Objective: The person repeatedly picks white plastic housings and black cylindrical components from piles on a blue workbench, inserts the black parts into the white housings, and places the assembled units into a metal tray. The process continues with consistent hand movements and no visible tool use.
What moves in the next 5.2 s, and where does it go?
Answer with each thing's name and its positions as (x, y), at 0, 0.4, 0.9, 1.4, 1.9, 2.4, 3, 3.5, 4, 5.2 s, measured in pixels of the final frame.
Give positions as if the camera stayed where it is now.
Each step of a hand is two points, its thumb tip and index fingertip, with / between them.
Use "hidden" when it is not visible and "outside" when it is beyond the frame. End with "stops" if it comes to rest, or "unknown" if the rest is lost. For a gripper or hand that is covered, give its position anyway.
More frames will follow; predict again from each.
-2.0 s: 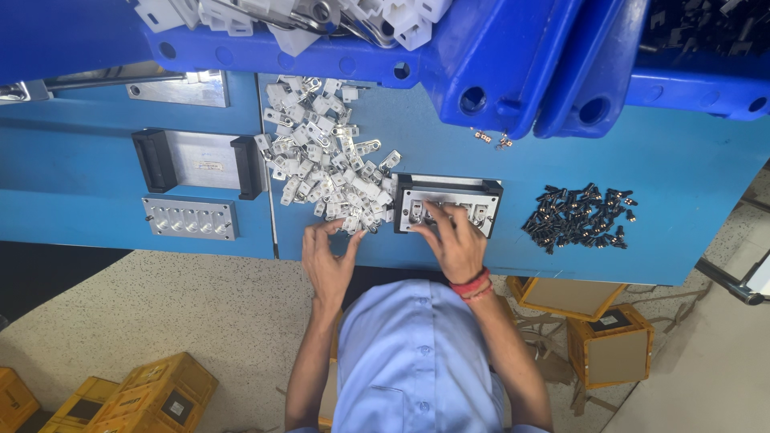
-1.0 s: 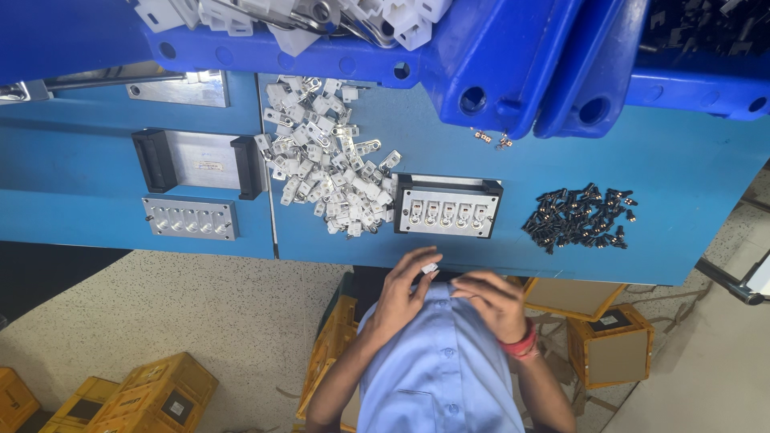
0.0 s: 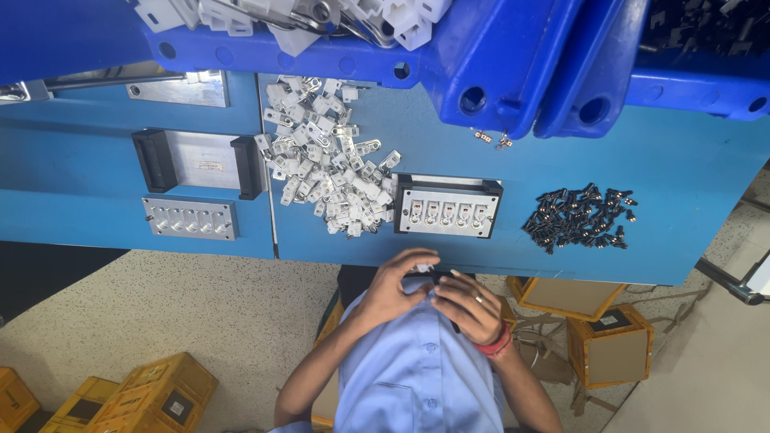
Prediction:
metal five-slot tray: (448, 213) (448, 213) (450, 216) (259, 220) (187, 169) stops
metal five-slot tray: (190, 219) (190, 219) (190, 219) (190, 219) (190, 219) (191, 219) (279, 271) (459, 215) (457, 218) (447, 213)
white plastic housing: (423, 267) (474, 275) (500, 275) (466, 264) (360, 275) (332, 259) (416, 277) (533, 273) (504, 231) (478, 215)
left hand: (426, 288)/(437, 259) (450, 304)/(463, 252) (448, 230)/(447, 219) (261, 238)/(247, 217) (194, 187)/(198, 171) (226, 248)/(194, 204) (281, 254)/(261, 243) (483, 242)/(476, 191) (481, 246)/(477, 195) (399, 164)/(384, 156)
right hand: (438, 309)/(436, 300) (465, 284)/(480, 264) (493, 284)/(502, 263) (458, 276)/(469, 255) (353, 287)/(363, 265) (328, 275)/(335, 250) (404, 289)/(419, 270) (516, 279)/(539, 263) (495, 243)/(509, 221) (485, 226)/(503, 207)

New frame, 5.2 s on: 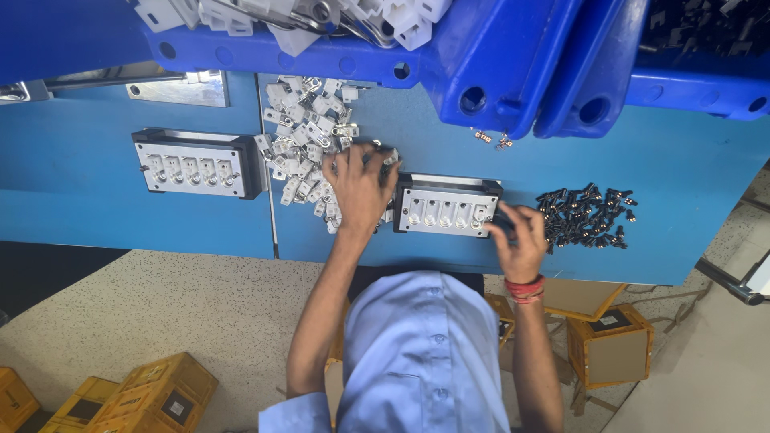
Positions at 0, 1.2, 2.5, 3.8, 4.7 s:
white plastic housing: (391, 158) (432, 261) (437, 272) (463, 235) (462, 213)
left hand: (400, 163)/(385, 155) (438, 269)/(444, 249) (440, 278)/(449, 258) (391, 223)/(385, 207) (432, 268)/(434, 249)
right hand: (486, 225)/(504, 206) (494, 237)/(499, 229) (467, 280)/(455, 273) (462, 243)/(473, 223) (492, 234)/(498, 224)

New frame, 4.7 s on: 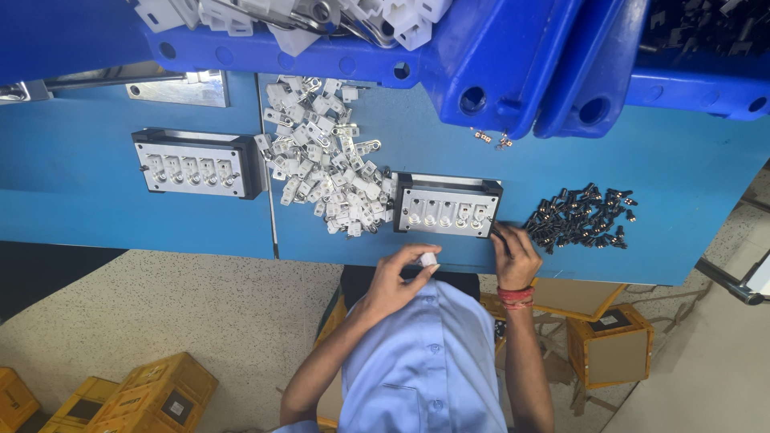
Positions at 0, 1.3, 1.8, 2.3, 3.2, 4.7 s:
white plastic housing: (427, 259) (446, 268) (427, 266) (427, 263) (423, 267) (447, 212)
left hand: (433, 269)/(434, 250) (452, 270)/(456, 265) (439, 273)/(445, 269) (433, 273)/(436, 249) (429, 273)/(433, 255) (357, 235)/(350, 227)
right hand: (493, 235)/(499, 224) (464, 276)/(465, 268) (448, 275)/(451, 270) (455, 273)/(456, 261) (459, 293)/(453, 284) (446, 237)/(466, 216)

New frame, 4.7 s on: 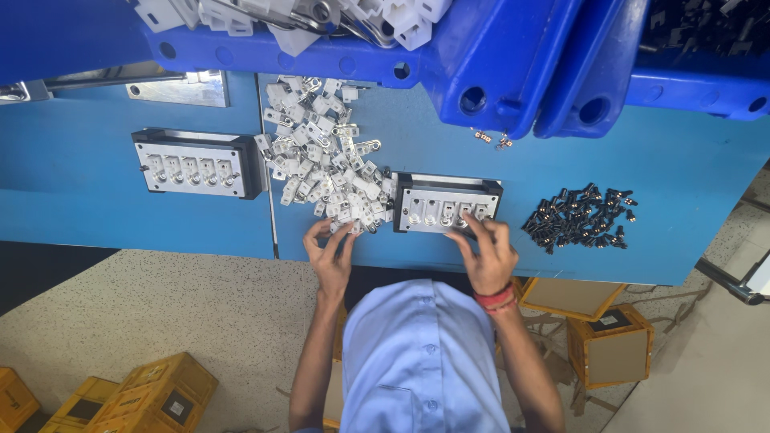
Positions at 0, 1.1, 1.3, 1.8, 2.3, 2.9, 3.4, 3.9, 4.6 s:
white plastic housing: (336, 226) (376, 264) (416, 266) (412, 273) (417, 270) (418, 270) (425, 273) (437, 225) (433, 211)
thin black tweezers: hidden hidden hidden (442, 262) (434, 295) (436, 297) hidden hidden hidden
left hand: (357, 235)/(350, 227) (386, 263)/(369, 262) (419, 270)/(416, 257) (415, 277)/(422, 259) (420, 274)/(426, 257) (424, 277)/(430, 259) (421, 298)/(426, 255) (346, 240)/(336, 226) (344, 235)/(336, 231)
right hand: (447, 237)/(467, 216) (501, 276)/(507, 268) (442, 303)/(447, 287) (445, 281)/(443, 270) (439, 323)/(435, 309) (443, 326)/(438, 314) (428, 297)/(435, 274) (427, 239)/(443, 216) (560, 239)/(564, 233)

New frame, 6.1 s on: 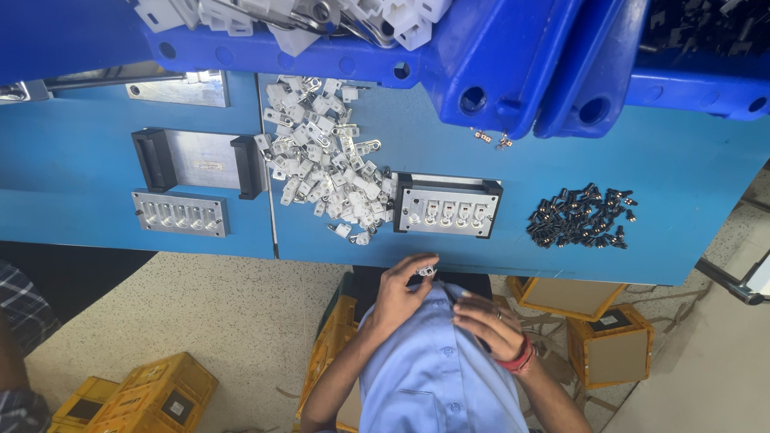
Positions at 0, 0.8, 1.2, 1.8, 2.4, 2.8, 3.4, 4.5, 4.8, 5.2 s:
metal five-slot tray: (448, 213) (448, 213) (448, 213) (302, 207) (190, 170) stops
metal five-slot tray: (179, 214) (179, 214) (179, 214) (179, 214) (179, 214) (182, 217) (455, 221) (447, 214) stops
white plastic housing: (426, 271) (416, 212) (156, 167) stops
white plastic housing: (361, 238) (361, 238) (361, 238) (361, 238) (361, 238) (361, 238) (361, 238) (365, 239) (385, 247) (432, 266)
thin black tweezers: (455, 303) (444, 288) (466, 286) (489, 307) (435, 297) (441, 290) hidden hidden hidden hidden
left hand: (430, 276)/(436, 257) (422, 225)/(418, 204) (441, 260)/(440, 239) (297, 230)/(289, 209) (210, 207)/(203, 187) (196, 231)/(194, 193) (446, 250)/(470, 192) (372, 246)/(363, 239) (391, 256)/(381, 250) (433, 275)/(438, 257)
right hand: (464, 328)/(456, 317) (446, 303)/(447, 299) (463, 299)/(466, 294) (489, 332)/(499, 328) (435, 318)/(441, 315) (447, 311)/(450, 310) (565, 309)/(565, 289) (516, 247)/(533, 241) (489, 252)/(500, 246) (476, 286)/(479, 275)

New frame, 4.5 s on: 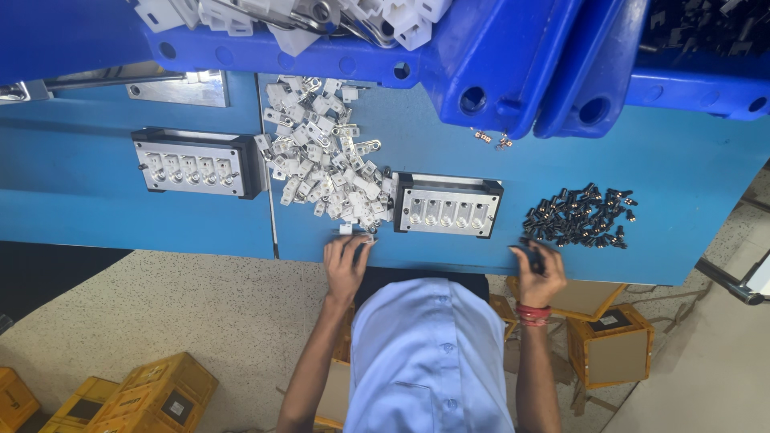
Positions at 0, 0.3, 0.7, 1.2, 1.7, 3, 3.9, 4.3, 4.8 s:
white plastic housing: (365, 238) (385, 246) (432, 265) (433, 278) (429, 274) (478, 216) stops
white plastic housing: (345, 229) (345, 229) (345, 229) (345, 229) (345, 229) (363, 239) (424, 273) (426, 272) (452, 282)
small black cylindrical part: hidden (488, 244) (489, 242) (489, 242) (489, 242) (491, 241) (439, 272) hidden hidden
left hand: (372, 245)/(363, 238) (391, 255)/(380, 249) (432, 274)/(438, 256) (434, 285)/(443, 269) (433, 282)/(442, 266) (361, 249)/(353, 240) (432, 279)/(437, 260) (430, 278)/(438, 259) (448, 313)/(451, 264)
right hand: (516, 246)/(534, 240) (489, 251)/(500, 245) (475, 285)/(479, 274) (458, 279)/(457, 268) (451, 319)/(450, 310) (492, 243)/(502, 236) (444, 276)/(446, 268) (443, 322)/(439, 310) (446, 295)/(460, 274)

